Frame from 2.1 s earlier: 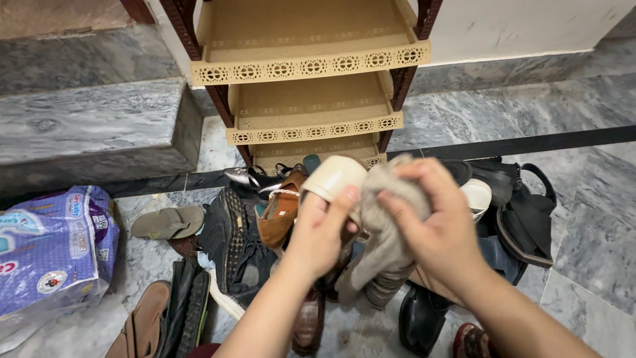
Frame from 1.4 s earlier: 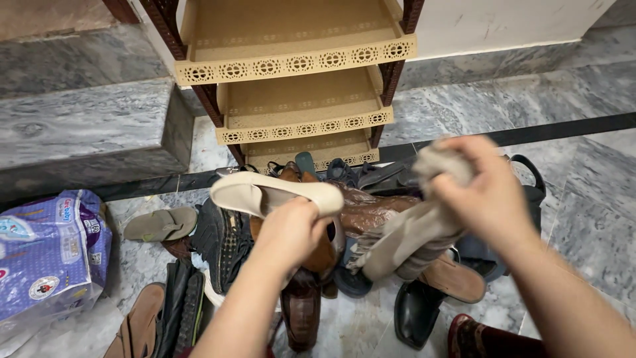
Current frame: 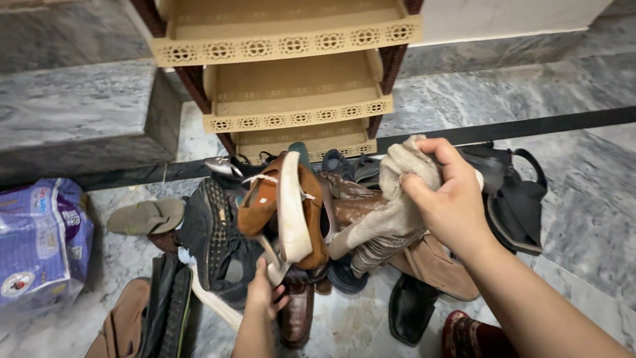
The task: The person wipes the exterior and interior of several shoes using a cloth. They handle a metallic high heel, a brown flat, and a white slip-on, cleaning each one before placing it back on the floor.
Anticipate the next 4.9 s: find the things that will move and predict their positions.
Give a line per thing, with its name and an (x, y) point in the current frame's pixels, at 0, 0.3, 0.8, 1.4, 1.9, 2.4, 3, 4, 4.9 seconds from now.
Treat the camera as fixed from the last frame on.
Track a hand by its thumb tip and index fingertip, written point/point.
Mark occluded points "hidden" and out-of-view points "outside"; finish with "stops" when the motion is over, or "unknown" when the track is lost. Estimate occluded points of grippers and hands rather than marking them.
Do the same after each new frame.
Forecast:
grey-beige cleaning cloth: (394, 206) (381, 209) (417, 208) (420, 245) (395, 213) (358, 244) (397, 176) (331, 235) (406, 192)
cream slip-on loafer: (272, 261) (266, 236) (250, 202) (388, 153) (349, 134) (320, 145) (312, 211) (294, 234) (315, 227)
left hand: (261, 258)/(274, 266) (262, 250)/(266, 255) (272, 222)/(229, 187) (398, 258)/(414, 192) (301, 159)/(334, 142) (328, 169)/(343, 122) (400, 242)/(385, 171) (372, 219)/(369, 188) (395, 241)/(375, 179)
right hand: (405, 175)/(408, 153) (390, 176)/(392, 154) (422, 158)/(421, 148) (411, 161)/(392, 166) (374, 197)/(390, 164) (354, 223)/(360, 178) (401, 171)/(400, 131) (343, 250)/(330, 210) (400, 196)/(401, 167)

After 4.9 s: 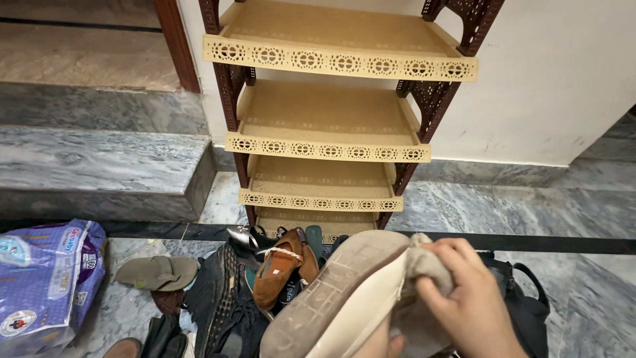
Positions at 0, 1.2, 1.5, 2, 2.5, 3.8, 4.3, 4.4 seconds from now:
grey-beige cleaning cloth: (425, 278) (434, 284) (413, 283) (443, 284) (443, 290) outside (461, 250) (409, 257)
cream slip-on loafer: (338, 296) (347, 303) (340, 299) (349, 296) (359, 278) (336, 234) (369, 265) (365, 276)
left hand: (413, 326)/(398, 261) outside/(417, 261) outside/(419, 259) outside/(415, 256) (414, 308)/(406, 262) (281, 224)/(343, 201) (353, 246)/(383, 236) (358, 259)/(393, 244)
right hand: (420, 282)/(422, 254) (434, 263)/(435, 239) (412, 289)/(411, 258) (449, 258)/(452, 240) (475, 242)/(467, 227) (439, 346)/(448, 350) (508, 233)/(475, 224) (409, 261)/(429, 211)

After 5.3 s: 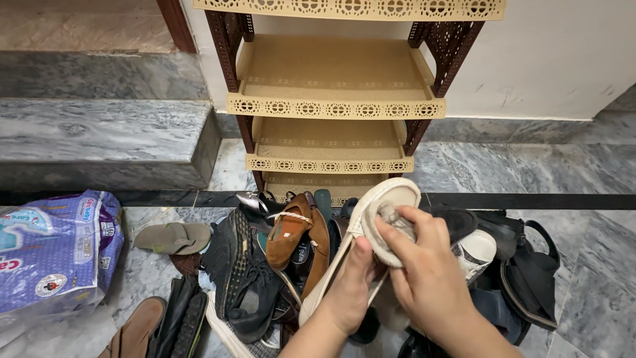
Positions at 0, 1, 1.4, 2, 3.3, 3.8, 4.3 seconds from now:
grey-beige cleaning cloth: (390, 224) (441, 207) (343, 264) (445, 211) (334, 295) (387, 242) (417, 240)
cream slip-on loafer: (360, 244) (383, 233) (307, 200) (389, 238) (277, 190) (358, 215) (326, 257)
left hand: (352, 237)/(390, 215) (291, 223)/(400, 203) (210, 219)/(311, 161) (330, 221)/(396, 207) (169, 222)/(266, 142) (295, 238)/(374, 200) (412, 302)/(386, 216)
right hand: (396, 263)/(378, 219) (431, 225)/(439, 182) (343, 286)/(342, 244) (441, 212)/(429, 178) (344, 317)/(321, 259) (397, 254)/(390, 216) (437, 240)/(419, 205)

